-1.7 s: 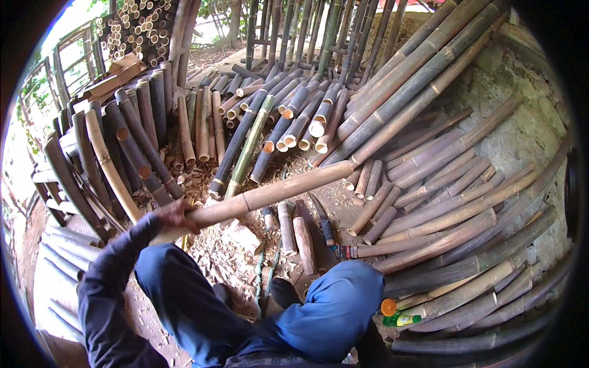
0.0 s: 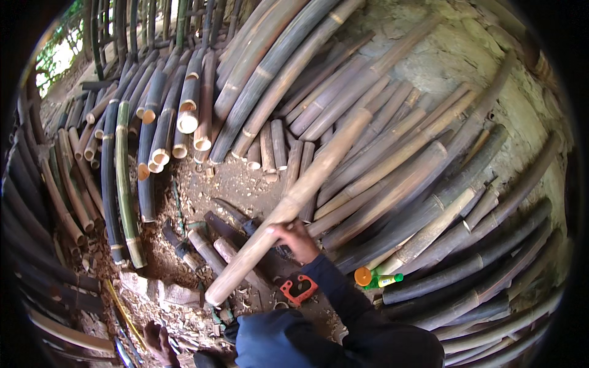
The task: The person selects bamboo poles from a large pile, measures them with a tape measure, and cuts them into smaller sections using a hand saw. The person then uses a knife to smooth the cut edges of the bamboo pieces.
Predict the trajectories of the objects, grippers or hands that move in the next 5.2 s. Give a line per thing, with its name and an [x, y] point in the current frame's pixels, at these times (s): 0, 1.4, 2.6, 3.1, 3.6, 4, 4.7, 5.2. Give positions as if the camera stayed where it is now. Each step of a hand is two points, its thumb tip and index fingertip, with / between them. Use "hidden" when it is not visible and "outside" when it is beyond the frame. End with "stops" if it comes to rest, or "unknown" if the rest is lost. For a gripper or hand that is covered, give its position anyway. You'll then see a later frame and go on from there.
pale bamboo pole: [290, 206] [377, 123] [355, 123] stops
long yellowish bamboo pole: [400, 156] [400, 156] [385, 136] [373, 124] [393, 95] [357, 93] [356, 101] [356, 101]
grey-tan bamboo pole: [373, 155] [373, 155] [373, 155] [373, 155] [373, 155] [373, 155] [366, 146] [354, 147]
slim reddish bamboo pole: hidden [419, 123] [419, 123] [419, 123] [419, 123] [419, 123] [387, 145] [369, 150]
left hand: [164, 329]/[153, 320] [251, 308]/[247, 307] [247, 308]/[246, 308] [249, 307]/[248, 307] [248, 309]/[247, 308] [249, 307]/[247, 307] [251, 306]/[249, 306] [246, 309]/[245, 309]
right hand: [271, 231]/[273, 220] [365, 132]/[373, 138] [395, 129]/[409, 129] [387, 103]/[393, 100] [392, 87]/[406, 87] [356, 94]/[371, 100] [374, 148]/[388, 147] [382, 156]/[404, 153]

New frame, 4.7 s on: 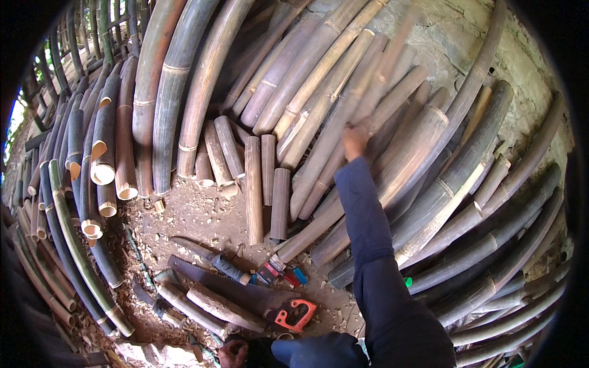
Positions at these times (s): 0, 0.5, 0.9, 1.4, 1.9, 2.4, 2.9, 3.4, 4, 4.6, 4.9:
grey-tan bamboo pole: [335, 127] [320, 127] stops
slim reddish bamboo pole: [362, 118] [341, 128] stops
thick tan bamboo pole: [394, 179] [394, 179] [394, 179] [394, 179] [394, 179] [385, 194] [441, 228] [470, 247] [456, 249] stops
long tan bamboo pole: [327, 218] [327, 218] [327, 218] [327, 218] [327, 218] [327, 218] [327, 218] [327, 218] [327, 218] [363, 182] [354, 123]
left hand: [247, 347]/[245, 345] [243, 348]/[243, 346] [243, 345]/[243, 345] [242, 347]/[243, 345] [241, 346]/[242, 346] [241, 345]/[241, 343] [229, 340]/[228, 337] [227, 337]/[226, 332] [233, 340]/[233, 337] [240, 344]/[241, 341] [240, 346]/[241, 343]
right hand: [344, 123]/[363, 119] [359, 137]/[388, 128] [354, 146]/[358, 143] [341, 145]/[337, 145] [364, 136]/[378, 125] [364, 186]/[394, 192] [411, 228]/[425, 212] [441, 250]/[457, 247] [439, 250]/[462, 248] [344, 180]/[360, 177] [340, 123]/[362, 117]

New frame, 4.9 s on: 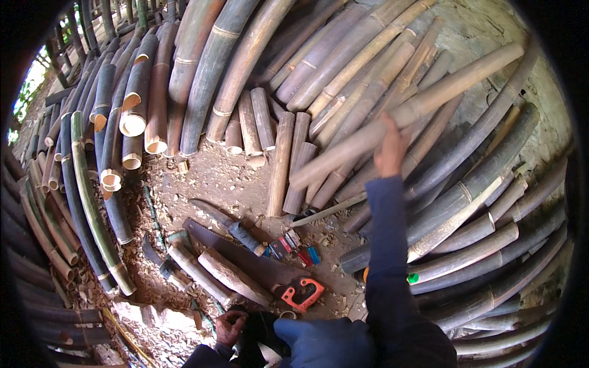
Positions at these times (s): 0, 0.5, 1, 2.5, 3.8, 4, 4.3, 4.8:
long tan bamboo pole: [405, 114] [377, 49] [367, 61] [380, 58] hidden hidden hidden hidden
brown bamboo pole: [423, 143] [423, 143] [423, 143] [397, 168] [163, 357] [174, 364] outside outside
pale wooden block: [158, 317] [158, 317] [158, 317] [158, 317] [158, 317] [158, 317] [158, 317] [160, 331]
left hand: [244, 318]/[245, 315] [246, 320]/[246, 319] [245, 319]/[246, 319] [238, 314]/[240, 311] outside outside outside outside
right hand: [386, 113]/[405, 113] [344, 56]/[371, 61] [325, 80]/[334, 79] [414, 134]/[420, 143] [248, 348]/[252, 356] [245, 352]/[251, 356] [201, 313]/[188, 290] [201, 338]/[181, 318]

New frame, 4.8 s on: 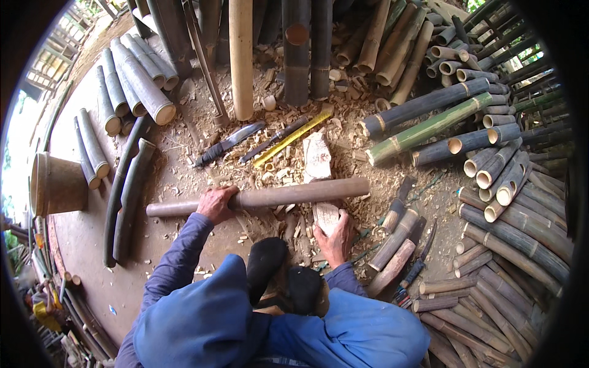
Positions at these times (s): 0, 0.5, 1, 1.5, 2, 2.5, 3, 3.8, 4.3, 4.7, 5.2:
yellow measuring tape strip: [293, 138] [298, 135] [320, 171] [327, 213] [327, 202] [325, 202] [319, 198] stops
left hand: [235, 210]/[239, 191] [265, 162]/[256, 153] [313, 274]/[314, 258] [306, 228]/[297, 233] [296, 203]/[288, 196] [309, 219]/[301, 208] [281, 188]/[278, 184] [246, 176]/[248, 178] [246, 178]/[248, 178] [250, 181]/[250, 180] [250, 183]/[250, 181]
right hand: [316, 228]/[341, 210] [315, 229]/[341, 211] [326, 217]/[322, 222] [346, 214]/[346, 211] [356, 194]/[353, 202] [342, 192]/[342, 201] [358, 191]/[355, 197] [361, 189]/[359, 196] [361, 189]/[359, 195] [359, 189]/[356, 195] [356, 190]/[354, 195]

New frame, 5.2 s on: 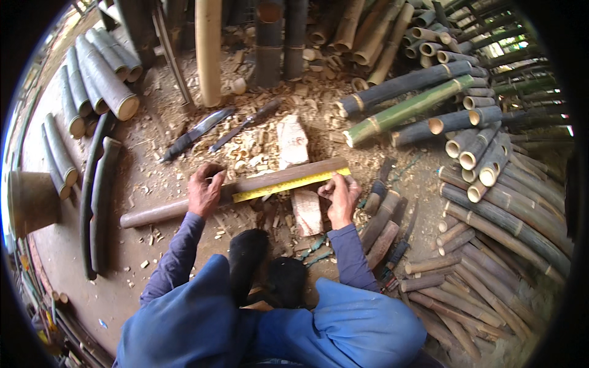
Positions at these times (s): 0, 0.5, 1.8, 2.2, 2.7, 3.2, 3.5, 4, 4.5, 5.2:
brown bamboo pole: [234, 191] [235, 199] [232, 194] [252, 129] [298, 150] [294, 150] [298, 163] [283, 173] [284, 170] [279, 171]
yellow measuring tape strip: [291, 185] [302, 182] [422, 199] [420, 217] stops
hand saw with orange handle: hidden hidden hidden [374, 271] [370, 268] [390, 293] [392, 245] [348, 223] [343, 198] [345, 242]
pale wooden block: [299, 171] [299, 171] [299, 171] [295, 177] [288, 176] stops
left hand: [220, 173]/[221, 171] [259, 190]/[249, 176] [257, 191]/[237, 187] [262, 127]/[257, 136] [324, 155]/[302, 141] [315, 160]/[298, 151] [322, 168]/[304, 158] [328, 173]/[312, 166] [325, 174]/[313, 164] [311, 180]/[307, 166]
right hand: [335, 172]/[333, 178] [337, 170]/[335, 177] [424, 231]/[418, 228] [279, 209]/[310, 195] [336, 296]/[346, 296] [368, 330]/[367, 330] [374, 310]/[382, 300] [358, 282]/[366, 258] [354, 248]/[361, 229] [357, 291]/[361, 273]

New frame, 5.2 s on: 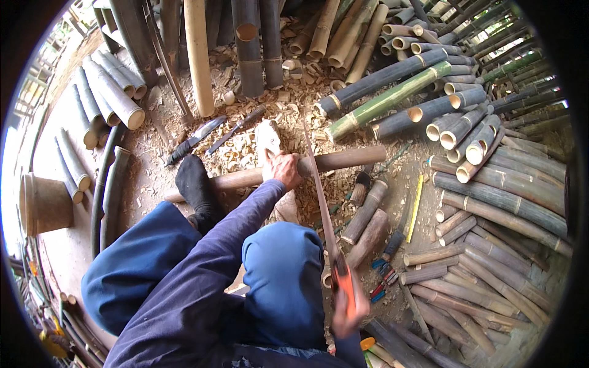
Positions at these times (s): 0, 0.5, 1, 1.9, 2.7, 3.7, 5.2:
brown bamboo pole: [274, 172] [279, 171] [276, 172] [276, 177] [320, 157] [326, 155] [360, 131]
hand saw with orange handle: [329, 225] [332, 243] [329, 238] [319, 187] [342, 258] [323, 205] [353, 304]
left hand: [301, 176]/[298, 164] [298, 176]/[295, 164] [302, 175]/[297, 167] [297, 180]/[298, 171] [332, 171]/[328, 157] [326, 173]/[326, 155] [384, 149]/[377, 123]
right hand: [341, 272]/[345, 255] [345, 292]/[346, 274] [342, 285]/[346, 269] [327, 233]/[334, 216] [332, 285]/[344, 265] [309, 235]/[323, 219] [350, 323]/[360, 305]

